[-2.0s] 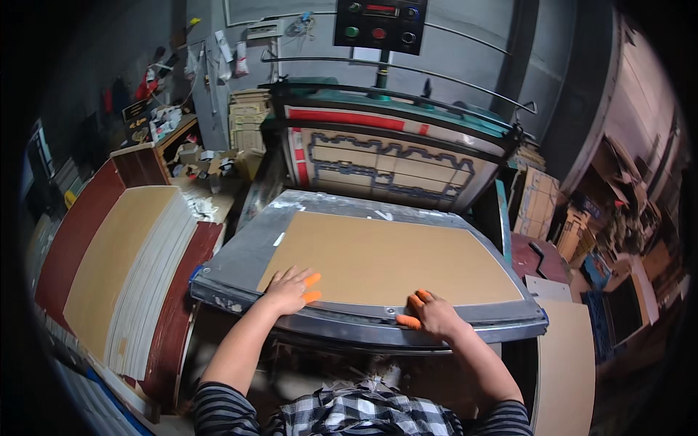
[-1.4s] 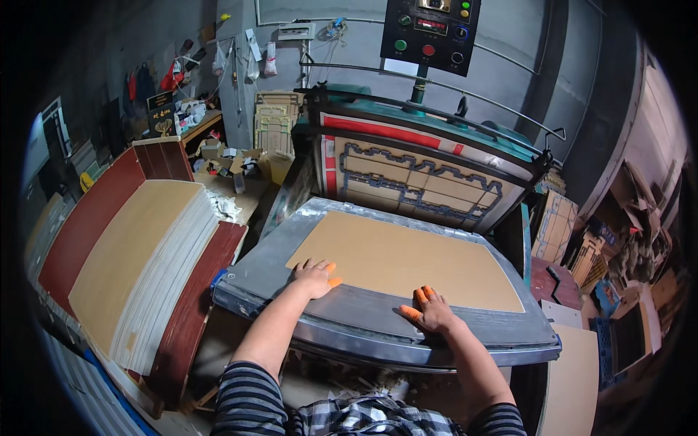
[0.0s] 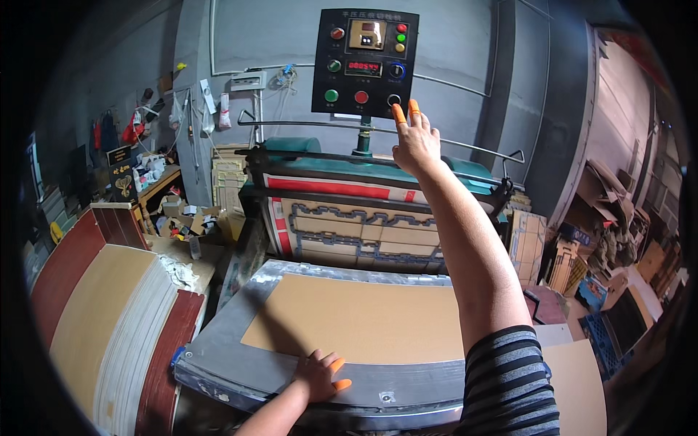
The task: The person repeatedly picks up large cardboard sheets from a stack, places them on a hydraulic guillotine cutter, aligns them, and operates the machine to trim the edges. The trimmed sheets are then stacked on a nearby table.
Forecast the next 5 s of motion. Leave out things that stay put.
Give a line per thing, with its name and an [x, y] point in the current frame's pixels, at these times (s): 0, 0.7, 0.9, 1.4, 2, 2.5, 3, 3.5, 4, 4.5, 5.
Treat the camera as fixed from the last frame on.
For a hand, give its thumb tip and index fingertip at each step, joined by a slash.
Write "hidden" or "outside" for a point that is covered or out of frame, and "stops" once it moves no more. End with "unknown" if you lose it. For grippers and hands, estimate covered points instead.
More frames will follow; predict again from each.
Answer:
large brown cardboard sheet: [371, 318] [371, 318] [371, 318] [371, 318] [371, 318] [371, 318] [366, 347] [330, 385] [61, 334] [95, 323] [95, 323]
left hand: [348, 385]/[339, 362] [351, 351]/[347, 334] [337, 257]/[330, 235] [398, 370]/[404, 361] [462, 390]/[460, 359] [473, 416]/[485, 373] [318, 395]/[301, 361] [219, 362]/[230, 356] unknown
right hand: [401, 149]/[401, 117] [431, 204]/[430, 166] [488, 305]/[490, 267] [482, 384]/[485, 376] [436, 394]/[454, 365] [499, 359]/[532, 327] [440, 390]/[453, 364] [454, 404]/[452, 396] [131, 313]/[120, 298] outside [536, 434]/[567, 424]

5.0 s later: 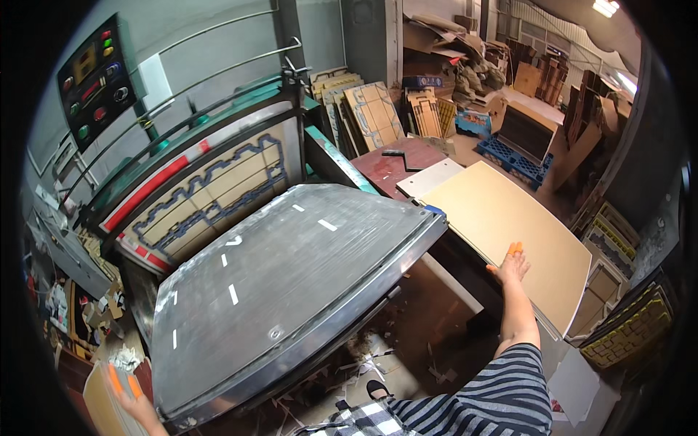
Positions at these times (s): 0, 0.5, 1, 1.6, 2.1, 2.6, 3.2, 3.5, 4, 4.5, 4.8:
large brown cardboard sheet: [513, 234] [511, 207] [271, 237] [246, 278] [242, 276] [233, 282] [233, 282] [233, 282] [233, 282] hidden hidden
left hand: [127, 381]/[111, 369] [200, 310]/[193, 289] [209, 335]/[167, 306] [223, 354]/[210, 341] [239, 345]/[221, 329] [247, 345]/[228, 330] [248, 338]/[228, 329] [246, 338]/[225, 328] [251, 340]/[229, 329] [156, 243]/[139, 231] [217, 260]/[203, 244]
right hand: [488, 270]/[514, 245] [522, 246]/[527, 244] [379, 256]/[359, 239] [273, 321]/[277, 292] [268, 313]/[273, 290] [157, 144]/[142, 112] [146, 108]/[131, 79] [150, 109]/[139, 83] [144, 104]/[134, 85] [233, 152]/[205, 115] [381, 197]/[376, 171]

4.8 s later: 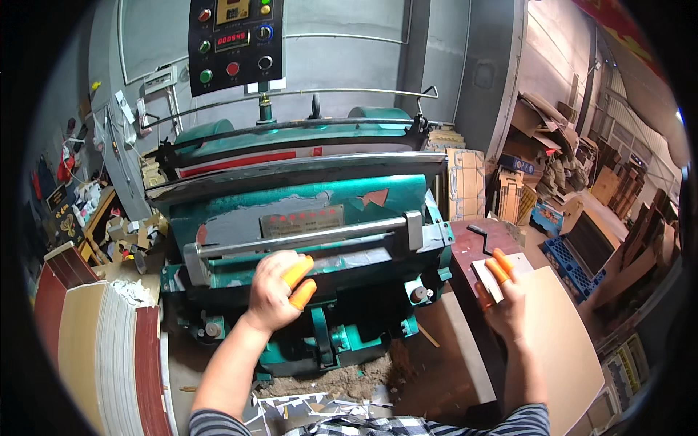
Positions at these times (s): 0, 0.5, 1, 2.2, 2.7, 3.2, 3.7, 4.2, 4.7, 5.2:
large brown cardboard sheet: hidden hidden hidden [297, 342] hidden [77, 371] stops
large brown cardboard sheet: [556, 343] [556, 343] [556, 343] [556, 343] [556, 343] [556, 343] [556, 343] [567, 345] [521, 258] [279, 321]
left hand: [311, 285]/[306, 266] [309, 319]/[299, 303] [270, 259]/[250, 228] [184, 369]/[189, 362] unknown
right hand: [480, 288]/[488, 266] [444, 316]/[450, 301] [463, 324]/[468, 312] [397, 380]/[384, 367] [94, 360]/[79, 350] outside [506, 365]/[529, 352] [522, 375]/[533, 369] [569, 321]/[568, 305] [337, 348]/[345, 325]

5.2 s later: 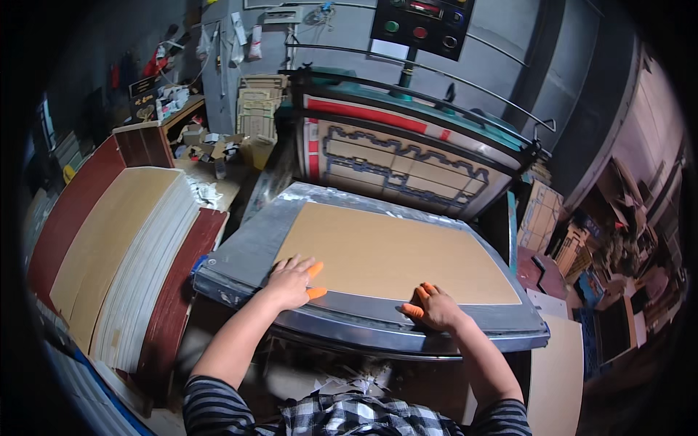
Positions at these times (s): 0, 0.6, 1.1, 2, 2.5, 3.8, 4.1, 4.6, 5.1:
large brown cardboard sheet: [393, 256] [385, 241] [397, 243] [389, 232] [389, 232] hidden hidden [396, 252] [387, 297]
left hand: [320, 288]/[317, 264] [318, 264]/[311, 248] [319, 269]/[308, 245] [377, 297]/[372, 272] [392, 284]/[382, 263] [415, 197]/[406, 171] [420, 182]/[419, 148] [321, 273]/[305, 246] [269, 321]/[290, 298]
right hand: [408, 307]/[419, 290] [393, 291]/[407, 275] [380, 290]/[394, 272] [437, 70]/[440, 39] [465, 109]/[473, 72] [511, 232]/[523, 209] [513, 222]/[526, 203] [452, 279]/[460, 266] [481, 360]/[481, 347]

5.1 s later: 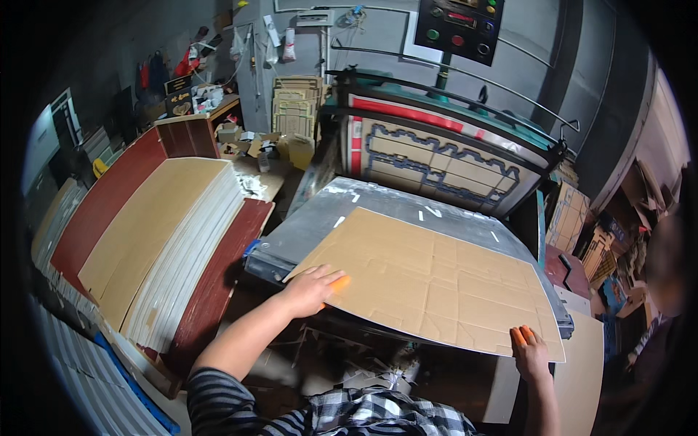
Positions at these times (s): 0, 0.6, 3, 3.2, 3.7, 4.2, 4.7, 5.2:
large brown cardboard sheet: [431, 281] [176, 165] [152, 221] stops
large brown cardboard sheet: [580, 376] [580, 376] [580, 376] [583, 377] [593, 371] [622, 267] [466, 238] [445, 232]
left hand: [319, 300]/[341, 278] [47, 168]/[64, 145] [252, 222]/[238, 196] [313, 221]/[311, 191] [370, 235]/[372, 204] [364, 240]/[365, 209] [375, 258]/[368, 230] [366, 260]/[352, 241]
right hand: [513, 345]/[514, 332] [367, 216]/[352, 193] [543, 396]/[569, 397] [534, 410]/[554, 407] [562, 397]/[565, 393] [625, 330]/[628, 323] [472, 296]/[473, 280] [441, 291]/[454, 273]

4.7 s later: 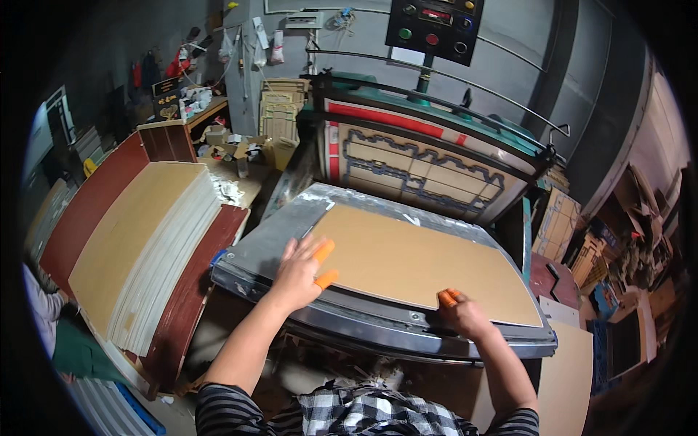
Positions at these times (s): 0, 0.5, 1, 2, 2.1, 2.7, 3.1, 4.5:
large brown cardboard sheet: [420, 262] [405, 250] [417, 241] [438, 234] [359, 244] stops
left hand: [334, 274]/[328, 245] [332, 273]/[320, 253] [355, 283]/[345, 257] [386, 300]/[375, 274] [389, 300]/[378, 274] [406, 292]/[391, 269] [401, 299]/[384, 276] [437, 284]/[446, 251]
right hand: [442, 313]/[444, 295] [410, 307]/[426, 287] [393, 294]/[409, 274] [400, 288]/[411, 271] [415, 239]/[424, 218] unknown

